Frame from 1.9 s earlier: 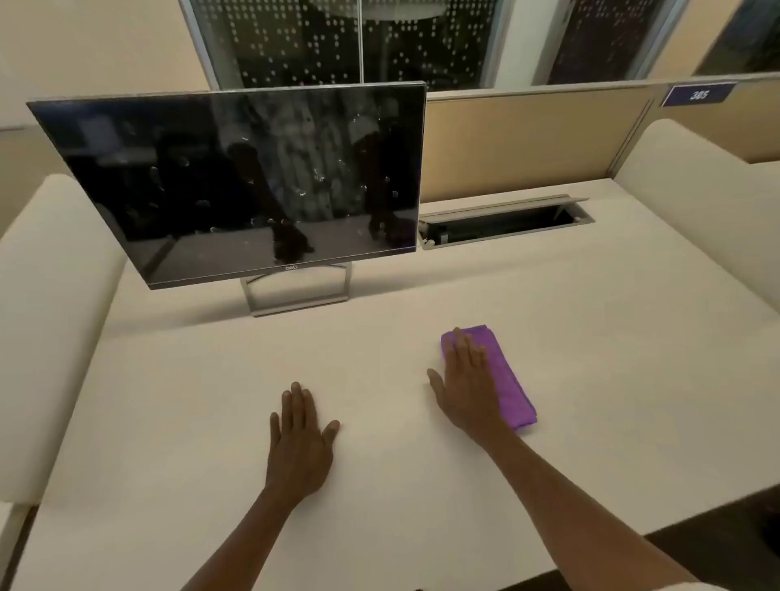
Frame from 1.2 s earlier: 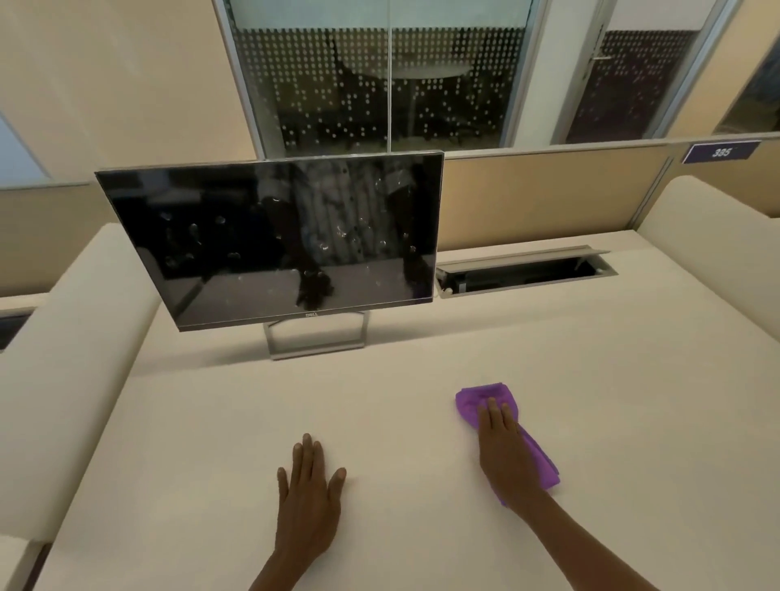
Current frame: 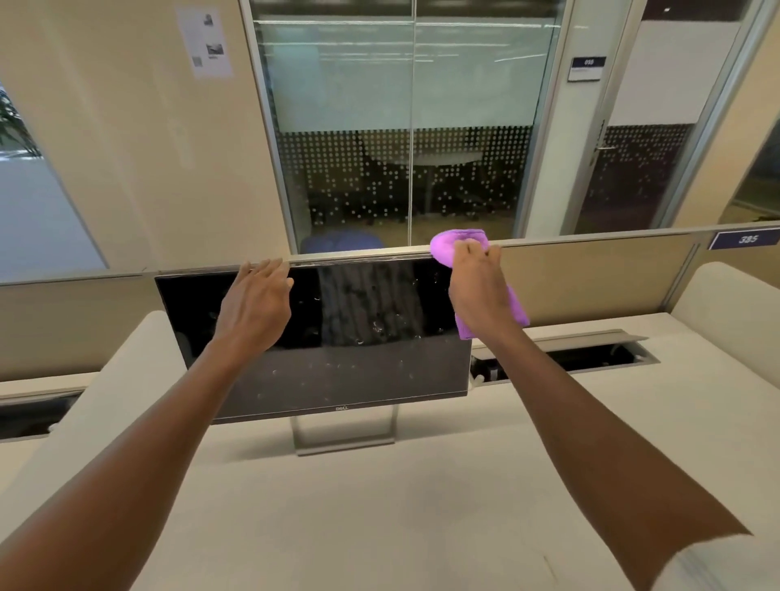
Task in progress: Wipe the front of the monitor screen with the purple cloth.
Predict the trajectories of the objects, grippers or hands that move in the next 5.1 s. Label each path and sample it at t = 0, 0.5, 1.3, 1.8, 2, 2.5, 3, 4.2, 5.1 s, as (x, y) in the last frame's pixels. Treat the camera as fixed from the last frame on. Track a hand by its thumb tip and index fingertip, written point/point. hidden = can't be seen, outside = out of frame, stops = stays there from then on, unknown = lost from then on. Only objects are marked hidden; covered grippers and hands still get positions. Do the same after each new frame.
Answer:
purple cloth: (475, 274) (415, 277) (380, 278) (446, 276) (359, 276) (484, 278) (388, 277) (320, 287) (290, 289)
left hand: (284, 278)/(282, 264) (285, 274)/(282, 281) (285, 278)/(283, 267) (283, 280)/(283, 275) (283, 280)/(284, 279) (284, 281)/(284, 270) (290, 282)/(282, 263) (174, 299)/(169, 276) (161, 295)/(169, 276)
right hand: (474, 267)/(465, 247) (395, 269)/(379, 254) (359, 269)/(347, 253) (424, 261)/(420, 254) (332, 265)/(329, 256) (471, 262)/(457, 253) (360, 266)/(356, 265) (304, 274)/(296, 267) (269, 276)/(261, 281)

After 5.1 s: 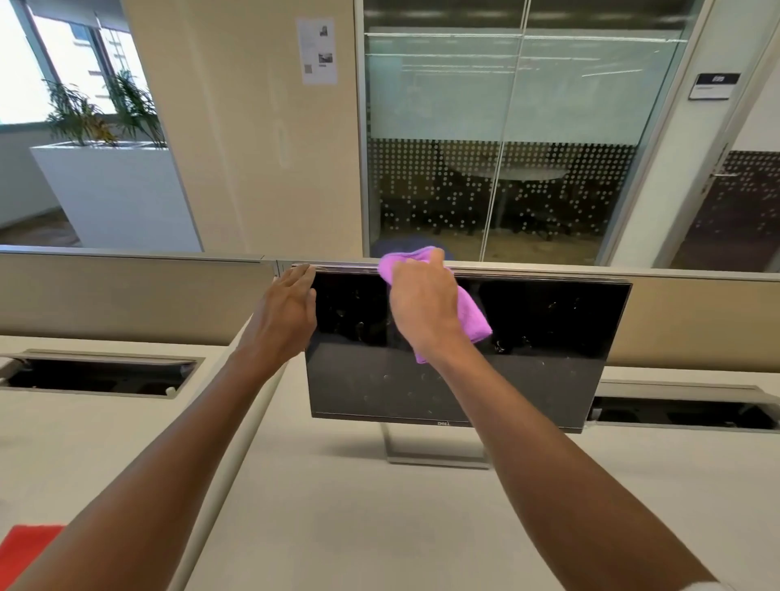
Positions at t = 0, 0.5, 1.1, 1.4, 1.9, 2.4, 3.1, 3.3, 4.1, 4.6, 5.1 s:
purple cloth: (439, 297) (356, 288) (371, 290) (362, 285) (353, 288) (435, 294) (609, 309) (644, 314) (584, 478) (611, 513) (597, 528)
left hand: (310, 287)/(314, 270) (287, 281)/(259, 254) (295, 286)/(297, 274) (296, 281)/(290, 252) (296, 281)/(267, 261) (342, 275)/(344, 231) (448, 286)/(440, 271) (454, 285)/(442, 278) (454, 286)/(449, 266) (455, 288)/(448, 266) (459, 291)/(450, 267)
right hand: (413, 281)/(401, 285) (322, 268)/(311, 277) (337, 267)/(331, 274) (329, 274)/(318, 269) (317, 272)/(313, 274) (403, 274)/(393, 274) (592, 291)/(567, 281) (633, 297)/(608, 281) (582, 459)/(581, 448) (618, 483)/(599, 490) (614, 505)/(602, 470)

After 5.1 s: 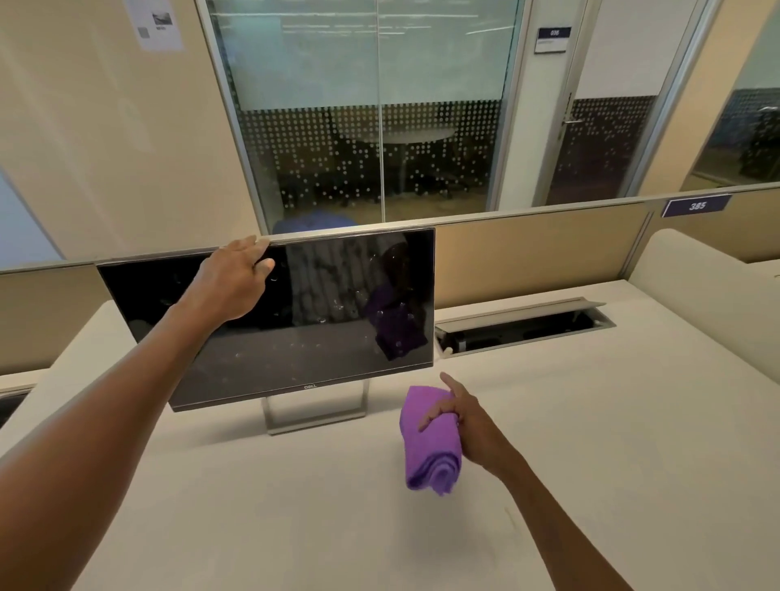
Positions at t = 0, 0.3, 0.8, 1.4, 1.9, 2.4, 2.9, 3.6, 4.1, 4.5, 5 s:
purple cloth: (430, 439) (467, 494) (444, 475) (427, 317) (413, 305) (422, 302) (391, 308) (368, 280) (359, 278) (355, 304) (341, 322)
right hand: (442, 417)/(433, 391) (506, 486)/(484, 462) (438, 458)/(447, 458) (431, 295)/(456, 287) (415, 297)/(420, 271) (423, 291)/(413, 277) (389, 301)/(374, 284) (363, 274)/(347, 259) (357, 273)/(340, 268) (349, 311)/(334, 303) (339, 329)/(325, 318)

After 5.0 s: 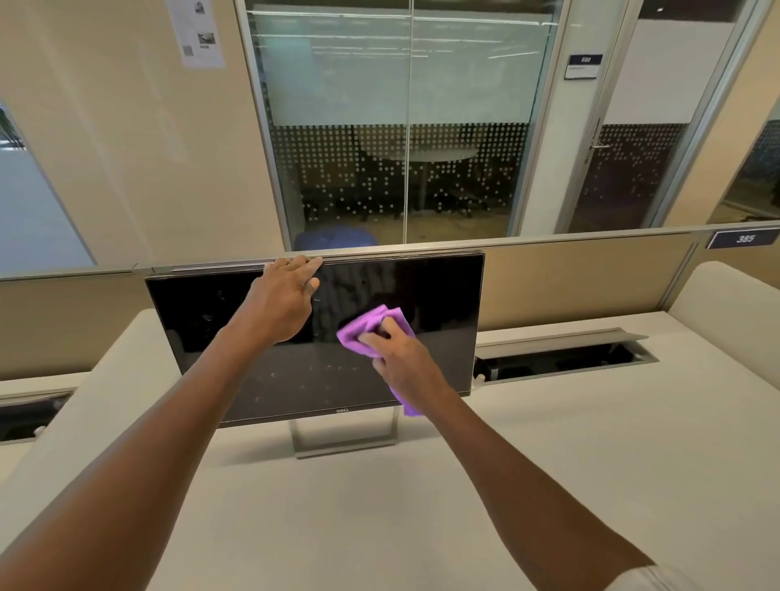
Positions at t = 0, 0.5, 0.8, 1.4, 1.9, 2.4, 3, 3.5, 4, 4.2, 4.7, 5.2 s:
purple cloth: (383, 346) (383, 325) (426, 354) (430, 335) (445, 327) (461, 346) (476, 372) (455, 380) (417, 366) (440, 363) (401, 378) (368, 383)
right hand: (380, 354)/(366, 341) (380, 327)/(366, 317) (423, 350)/(414, 346) (428, 330)/(417, 323) (446, 318)/(431, 308) (465, 340)/(449, 329) (478, 365)/(464, 358) (454, 381)/(443, 369) (407, 370)/(404, 364) (435, 362)/(427, 354) (380, 387)/(382, 370) (363, 391)/(341, 389)

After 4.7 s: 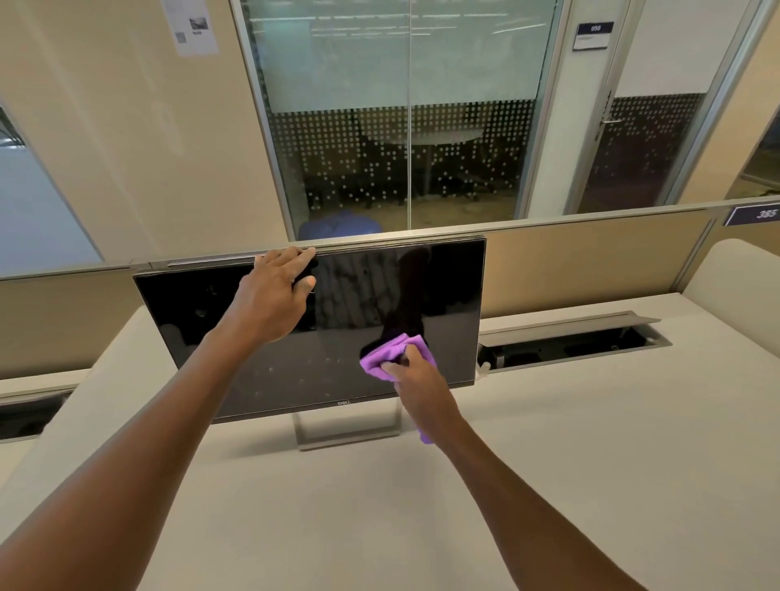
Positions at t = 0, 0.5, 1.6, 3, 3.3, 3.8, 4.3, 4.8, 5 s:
purple cloth: (401, 369) (367, 375) (426, 384) (456, 407) (365, 435) (456, 419) (389, 432) (342, 433) (394, 427)
right hand: (379, 379)/(381, 361) (362, 383)/(339, 382) (414, 382)/(408, 363) (459, 387)/(447, 378) (370, 415)/(354, 403) (465, 392)/(459, 386) (408, 410)/(410, 400) (361, 414)/(355, 405) (408, 405)/(401, 402)

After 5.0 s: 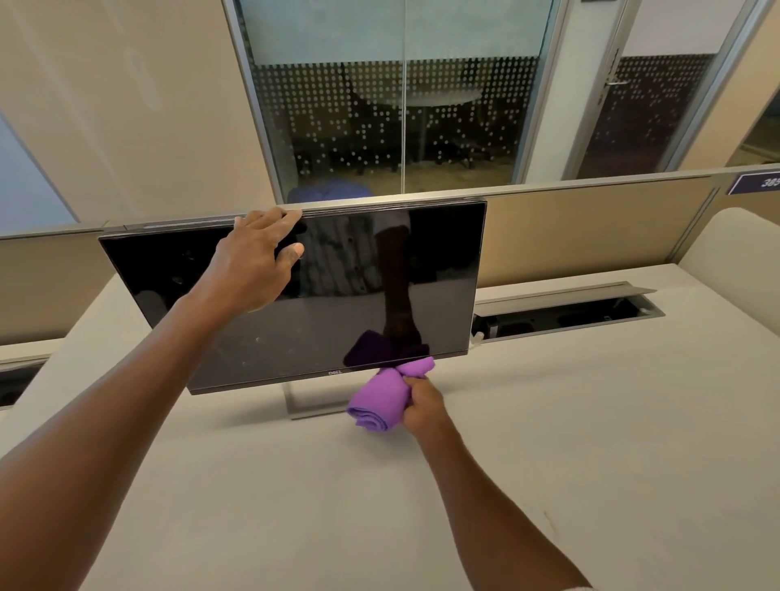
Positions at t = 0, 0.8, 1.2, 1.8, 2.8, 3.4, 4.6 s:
purple cloth: (386, 396) (375, 381) (355, 397) (407, 328) (461, 300) (459, 227) (340, 235)
left hand: (297, 242)/(297, 205) (297, 241)/(295, 206) (298, 238)/(296, 205) (294, 237)/(296, 207) (286, 237)/(297, 203) (288, 231)/(289, 201) (128, 254)/(129, 236)
right hand: (400, 375)/(393, 371) (384, 371)/(381, 364) (362, 382)/(350, 374) (410, 318)/(404, 305) (461, 312)/(450, 284) (464, 229)/(442, 195) (336, 223)/(322, 211)

